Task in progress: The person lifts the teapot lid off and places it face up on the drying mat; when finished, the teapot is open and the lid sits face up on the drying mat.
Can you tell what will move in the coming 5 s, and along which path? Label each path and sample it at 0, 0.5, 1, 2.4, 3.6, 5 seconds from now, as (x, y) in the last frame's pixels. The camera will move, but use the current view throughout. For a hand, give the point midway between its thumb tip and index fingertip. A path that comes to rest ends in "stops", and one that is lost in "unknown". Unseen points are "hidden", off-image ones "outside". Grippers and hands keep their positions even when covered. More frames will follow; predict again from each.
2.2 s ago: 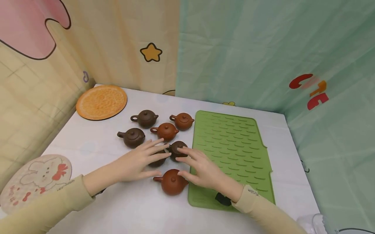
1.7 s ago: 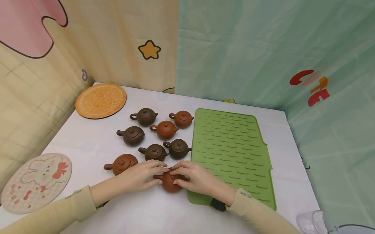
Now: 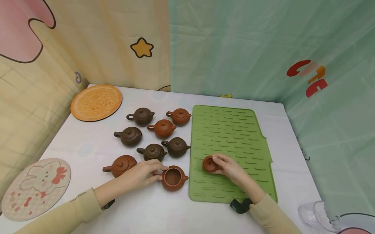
dark brown teapot lid: (177, 144) (177, 144) (177, 144) (177, 144) (178, 140) (217, 135)
left hand: (162, 176) (162, 175) (163, 175) (167, 141) (168, 144) (168, 144)
right hand: (209, 159) (209, 166) (209, 166) (178, 140) (179, 139) (219, 132)

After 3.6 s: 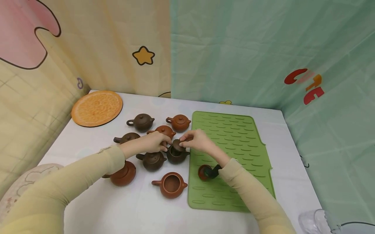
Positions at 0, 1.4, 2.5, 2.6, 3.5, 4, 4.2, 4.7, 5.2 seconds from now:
dark brown teapot lid: (178, 145) (217, 140) stops
small red clay teapot lid: (180, 120) (180, 120) (180, 120) (180, 120) (180, 120) (180, 120) (183, 117) (206, 115) (208, 121)
left hand: (168, 149) (168, 150) (168, 121) (168, 117) (170, 120) stops
right hand: (179, 144) (218, 137) (214, 126) (207, 122) (177, 119) (178, 120) (182, 117) (206, 113) (209, 119)

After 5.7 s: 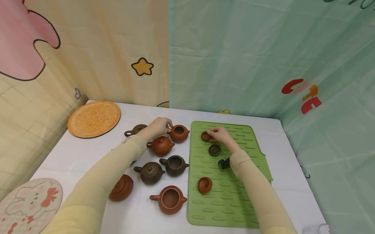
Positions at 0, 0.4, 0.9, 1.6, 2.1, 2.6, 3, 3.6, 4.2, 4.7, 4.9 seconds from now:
wide red clay teapot lid: (162, 142) (162, 142) (162, 142) (162, 142) (161, 142) (161, 142) (164, 137) (217, 149) (228, 169) (228, 176) (228, 176)
left hand: (170, 130) (170, 130) (166, 125) (152, 140) stops
right hand: (206, 132) (207, 132) (211, 130) (176, 130) (158, 140) (159, 141) (165, 135) (218, 145) (227, 165) (228, 172) (227, 172)

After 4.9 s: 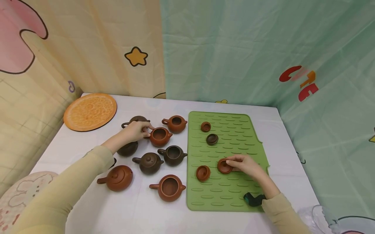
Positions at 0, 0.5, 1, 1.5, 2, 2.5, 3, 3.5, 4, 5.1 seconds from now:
dark brown teapot lid: (149, 160) (149, 160) (149, 160) (149, 160) (149, 160) (149, 160) (149, 159) (168, 143) (217, 133) (234, 129)
left hand: (150, 132) (150, 132) (142, 140) (138, 157) (139, 159) stops
right hand: (225, 162) (224, 160) (208, 148) (159, 147) (144, 159) (145, 161) (144, 160) (167, 142) (216, 131) (238, 127)

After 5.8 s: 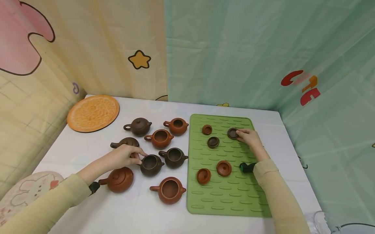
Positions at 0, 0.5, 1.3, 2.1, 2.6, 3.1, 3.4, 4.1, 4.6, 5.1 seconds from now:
dark brown teapot lid: (139, 123) (139, 123) (139, 123) (139, 123) (139, 122) (161, 115) (202, 120) (246, 142) (247, 152) (245, 154)
left hand: (141, 161) (141, 160) (124, 121) (128, 125) stops
right hand: (237, 130) (239, 127) (165, 114) (134, 121) (135, 123) (163, 112) (204, 119) (249, 138) (250, 147) (248, 151)

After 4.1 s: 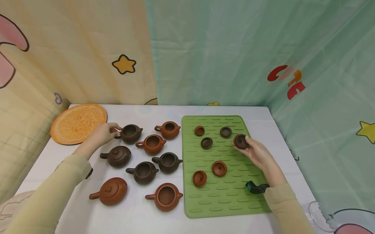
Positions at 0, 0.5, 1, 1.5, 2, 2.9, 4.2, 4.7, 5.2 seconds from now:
dark brown teapot lid: (241, 142) (242, 151) stops
dark brown teapot lid: (118, 153) (118, 153) (118, 153) (118, 153) (118, 153) (117, 153) (168, 138) (217, 154) (242, 163)
left hand: (118, 133) (117, 132) (118, 132) (111, 134) (103, 151) (106, 155) stops
right hand: (242, 136) (244, 145) (242, 148) (240, 142) (188, 129) (110, 152) (168, 137) (219, 150) (242, 159)

